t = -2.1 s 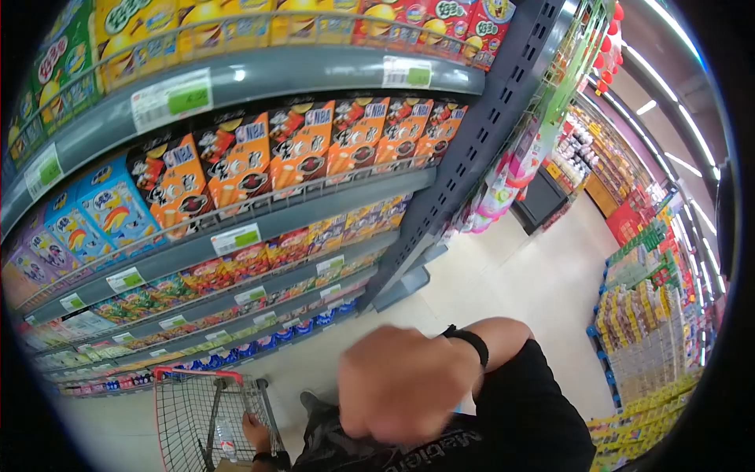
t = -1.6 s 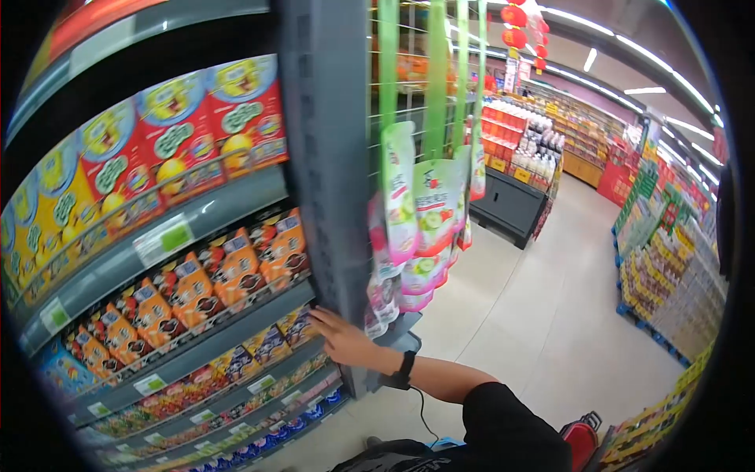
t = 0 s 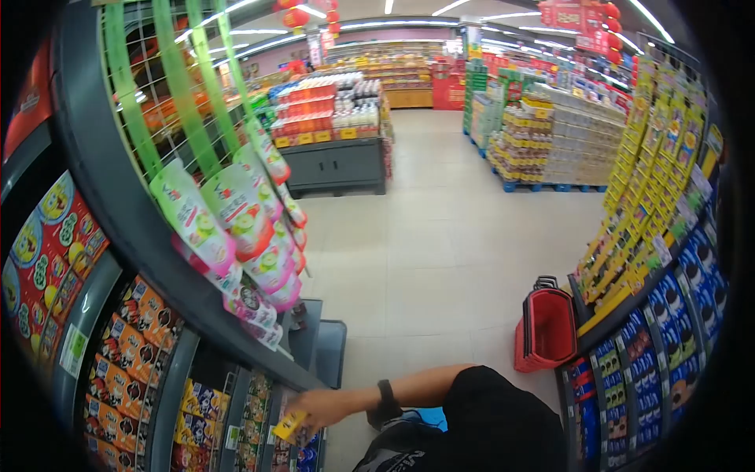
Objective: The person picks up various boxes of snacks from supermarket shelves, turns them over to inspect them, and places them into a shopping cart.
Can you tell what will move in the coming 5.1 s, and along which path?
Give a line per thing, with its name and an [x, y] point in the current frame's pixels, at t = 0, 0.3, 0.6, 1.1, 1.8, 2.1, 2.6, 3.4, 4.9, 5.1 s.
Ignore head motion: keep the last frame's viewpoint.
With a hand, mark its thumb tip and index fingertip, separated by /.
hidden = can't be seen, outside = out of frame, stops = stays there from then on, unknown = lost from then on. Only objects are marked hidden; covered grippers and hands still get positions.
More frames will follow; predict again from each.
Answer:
yellow and purple snack box: [290, 424] [313, 429] [299, 427] [281, 441] outside outside outside outside hidden hidden
left hand: [292, 471]/[283, 461] [307, 448]/[298, 438] [299, 436]/[286, 428] [269, 465]/[248, 458] outside outside outside outside [216, 418]/[187, 408] [217, 419]/[184, 408]
right hand: [313, 429]/[294, 420] [331, 431]/[312, 421] [322, 418]/[306, 404] [284, 432]/[268, 423] outside outside outside outside [214, 392]/[196, 380] [215, 394]/[199, 384]

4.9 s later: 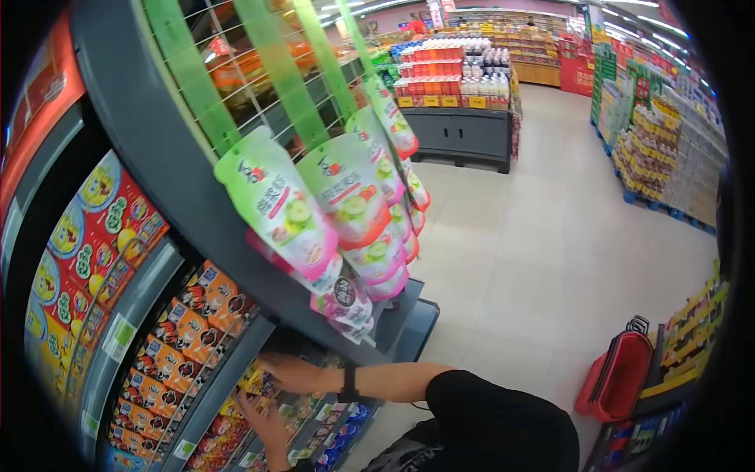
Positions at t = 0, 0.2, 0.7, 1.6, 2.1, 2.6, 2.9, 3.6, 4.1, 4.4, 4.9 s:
yellow and purple snack box: [256, 380] [257, 387] [282, 388] outside outside outside outside outside outside outside outside
left hand: [270, 404]/[241, 389] [270, 405]/[238, 389] [271, 416]/[246, 398] outside outside outside outside outside outside outside outside
right hand: [276, 380]/[259, 366] [276, 383]/[262, 370] [293, 391]/[277, 383] outside outside outside outside outside outside outside outside

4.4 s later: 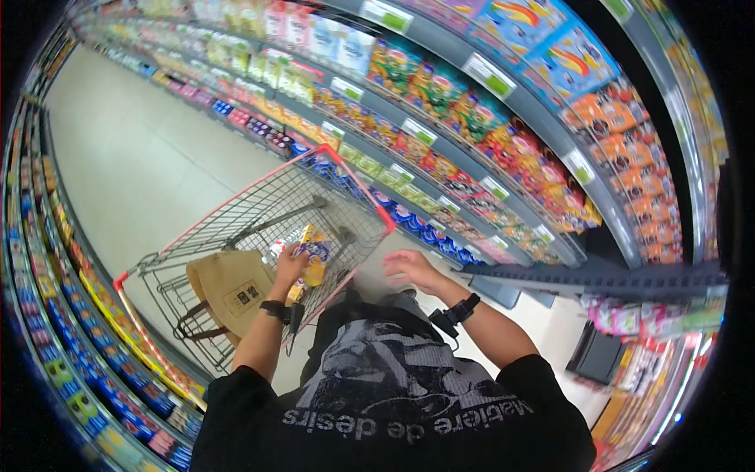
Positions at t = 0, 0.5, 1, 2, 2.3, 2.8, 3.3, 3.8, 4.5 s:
yellow and purple snack box: [310, 256] [299, 274] [298, 276] stops
yellow and purple snack box: [582, 217] [582, 217] [582, 217] [568, 232] [560, 267] [481, 271] [402, 259] [386, 258] [349, 257]
left hand: [306, 254]/[301, 244] [312, 260]/[304, 249] [473, 236]/[483, 216] [520, 283]/[530, 269] [543, 282]/[554, 261] [490, 280]/[494, 257] [386, 244]/[388, 243] [355, 243]/[358, 247] [337, 263]/[338, 249]
right hand: [390, 264]/[385, 260] [466, 283]/[460, 279] [566, 257]/[584, 245] [583, 249]/[590, 239] [580, 279]/[589, 268] [512, 284]/[515, 264] [431, 249]/[418, 254] [399, 243]/[389, 253] [357, 260]/[360, 236]

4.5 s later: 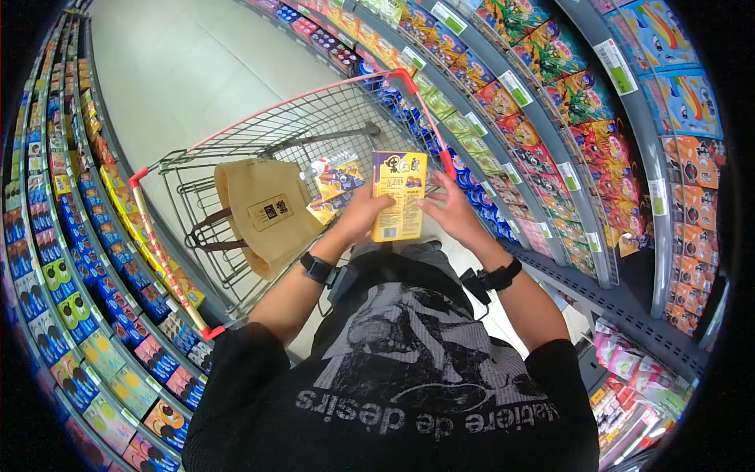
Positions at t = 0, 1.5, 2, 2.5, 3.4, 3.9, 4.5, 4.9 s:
yellow and purple snack box: [399, 196] [344, 201] stops
yellow and purple snack box: [634, 243] [634, 243] [628, 254] [629, 271] [522, 319] [471, 287] [462, 271] [426, 238]
left hand: [396, 200]/[398, 184] [398, 187]/[399, 176] [518, 251]/[522, 245] [519, 269]/[522, 262] [500, 310]/[523, 291] [458, 261]/[461, 238] [444, 242]/[442, 230] [434, 251]/[431, 219]
right hand: [420, 204]/[427, 178] [551, 277]/[552, 269] [632, 255]/[636, 252] [636, 275]/[635, 265] [515, 319]/[533, 303] [498, 288]/[484, 272] [488, 270]/[470, 264] [436, 262]/[444, 229]

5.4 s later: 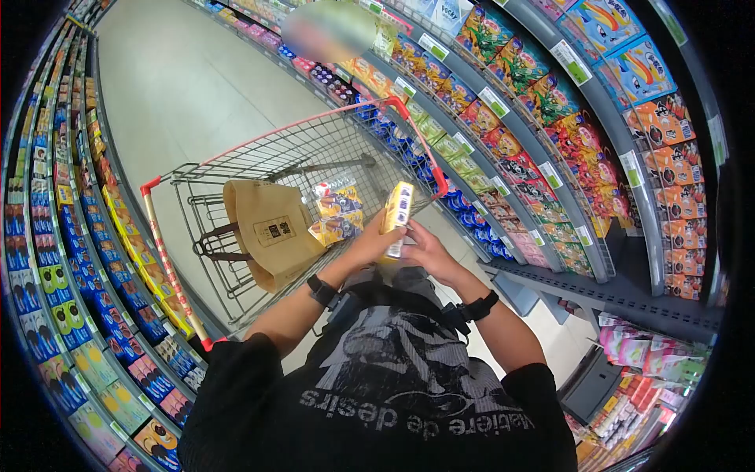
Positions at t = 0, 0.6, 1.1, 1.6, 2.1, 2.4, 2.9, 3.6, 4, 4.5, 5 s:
yellow and purple snack box: [398, 217] [373, 194] [374, 220] [387, 214] [400, 208] [400, 208] [400, 208] [400, 208] [400, 208] hidden hidden
yellow and purple snack box: [600, 224] [600, 224] [600, 224] [600, 224] [606, 214] [605, 217] [616, 230] [510, 226] [466, 212] [422, 215] [411, 211]
left hand: [402, 232]/[396, 212] [369, 206]/[365, 190] [377, 229]/[373, 221] [614, 298]/[612, 271] [657, 395]/[685, 365] [660, 394]/[688, 360] unknown
right hand: [404, 249]/[402, 223] [474, 269]/[468, 259] [519, 283]/[515, 274] [613, 246]/[618, 237] [605, 221]/[605, 216] [605, 226]/[612, 220] [618, 234]/[622, 226] [517, 271]/[542, 231] [478, 232]/[488, 205] [443, 203]/[436, 203] [429, 194]/[421, 209]

